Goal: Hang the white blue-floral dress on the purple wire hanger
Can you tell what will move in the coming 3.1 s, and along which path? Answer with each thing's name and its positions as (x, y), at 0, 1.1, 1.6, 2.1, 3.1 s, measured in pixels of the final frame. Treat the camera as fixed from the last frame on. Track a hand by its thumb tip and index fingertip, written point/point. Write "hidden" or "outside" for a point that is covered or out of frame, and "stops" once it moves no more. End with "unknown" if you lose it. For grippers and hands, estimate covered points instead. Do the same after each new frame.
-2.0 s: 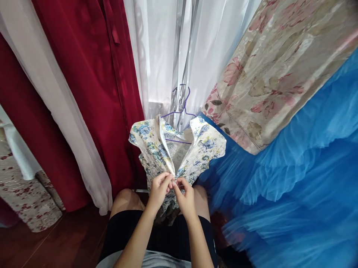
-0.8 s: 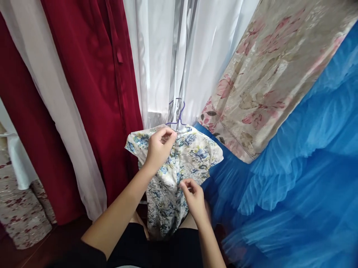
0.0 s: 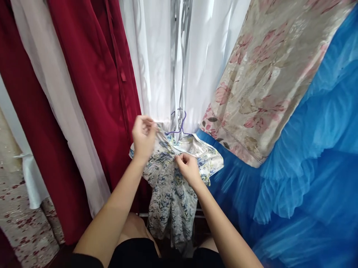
white blue-floral dress: (172, 179) (189, 231) (219, 216) (228, 222) (181, 179)
left hand: (157, 127)/(152, 124) (194, 195)/(197, 184) (207, 235)/(205, 208) (201, 214)/(192, 222) (131, 160)/(133, 163)
right hand: (176, 155)/(179, 164) (198, 197)/(192, 199) (231, 184)/(237, 188) (245, 177)/(251, 181) (202, 142)/(197, 136)

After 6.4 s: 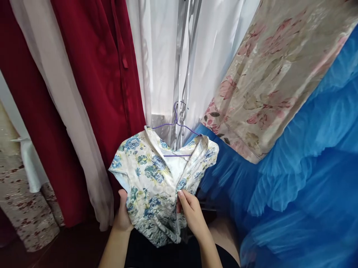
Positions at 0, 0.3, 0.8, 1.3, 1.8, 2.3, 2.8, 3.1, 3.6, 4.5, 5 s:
white blue-floral dress: (162, 186) (168, 186) (174, 185) (176, 182) (175, 186) (175, 183) (171, 174) (169, 162) (177, 200) (200, 241) (198, 204)
right hand: (179, 191)/(178, 205) (181, 193)/(182, 202) (185, 194)/(188, 207) (183, 206)/(188, 205) (184, 210)/(187, 215) (189, 201)/(192, 209) (174, 145)/(175, 154) (176, 158)/(180, 167) (194, 184)/(196, 195) (207, 211)/(210, 216) (223, 154)/(223, 155)

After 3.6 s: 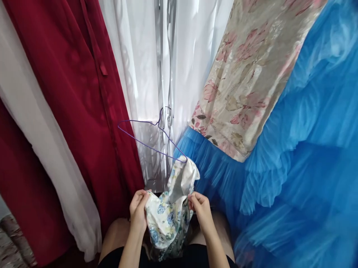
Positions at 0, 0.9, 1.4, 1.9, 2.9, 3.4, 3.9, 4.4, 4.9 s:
white blue-floral dress: (171, 212) (198, 255) (193, 213) (169, 197) (161, 177) (161, 185) (167, 186) (177, 176) (139, 222)
purple wire hanger: (154, 137) (154, 137) (154, 137) (154, 137) (154, 137) (154, 137) (154, 137) (164, 130) (109, 153)
left hand: (150, 192)/(146, 194) (173, 237)/(160, 247) (171, 242)/(167, 253) (140, 186)/(147, 189) (116, 142)/(120, 143) (134, 132)/(131, 129) (141, 136)/(136, 146) (155, 138)/(146, 145) (122, 126)/(126, 147)
right hand: (187, 192)/(190, 203) (202, 220)/(205, 225) (213, 157)/(213, 157) (184, 144)/(182, 144) (178, 143)/(173, 148) unknown

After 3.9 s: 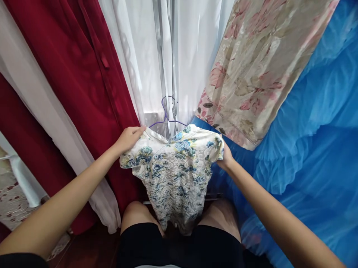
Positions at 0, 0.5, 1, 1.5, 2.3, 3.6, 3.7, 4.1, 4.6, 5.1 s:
white blue-floral dress: (173, 173) (183, 164) (149, 203) (154, 175) (171, 173) (175, 174) (174, 173) (172, 169) (174, 176) (173, 162)
purple wire hanger: (167, 127) (168, 120) (118, 144) (172, 136) (176, 129) stops
left hand: (146, 126)/(142, 136) (159, 127)/(151, 134) (126, 116)/(132, 137) (156, 136)/(167, 138) (179, 196)/(173, 179) (184, 196)/(184, 200) (183, 197)/(183, 204) (185, 196)/(183, 203) (175, 136)/(180, 128) (135, 115)/(136, 117)

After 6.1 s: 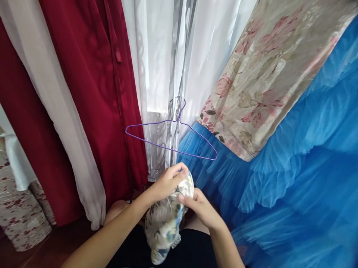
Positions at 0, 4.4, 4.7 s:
white blue-floral dress: (168, 216) (160, 178) (160, 180)
right hand: (178, 197)/(173, 200) (177, 186)/(178, 194) (179, 192)/(183, 205)

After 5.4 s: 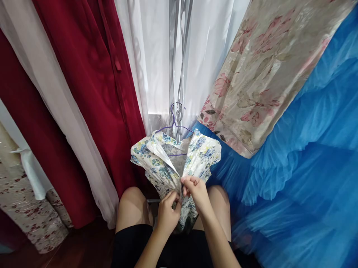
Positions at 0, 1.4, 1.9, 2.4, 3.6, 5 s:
white blue-floral dress: (176, 171) (177, 163) (183, 179) (186, 203) (197, 166) (176, 171)
left hand: (180, 199)/(181, 205) (130, 131)/(130, 136) (154, 175)/(153, 177) (190, 198)/(192, 188) (189, 148)/(188, 149) (153, 128)/(150, 134)
right hand: (181, 177)/(184, 188) (179, 162)/(183, 167) (203, 186)/(203, 194) (187, 200)/(181, 196) (209, 130)/(209, 130) (208, 140)/(206, 144)

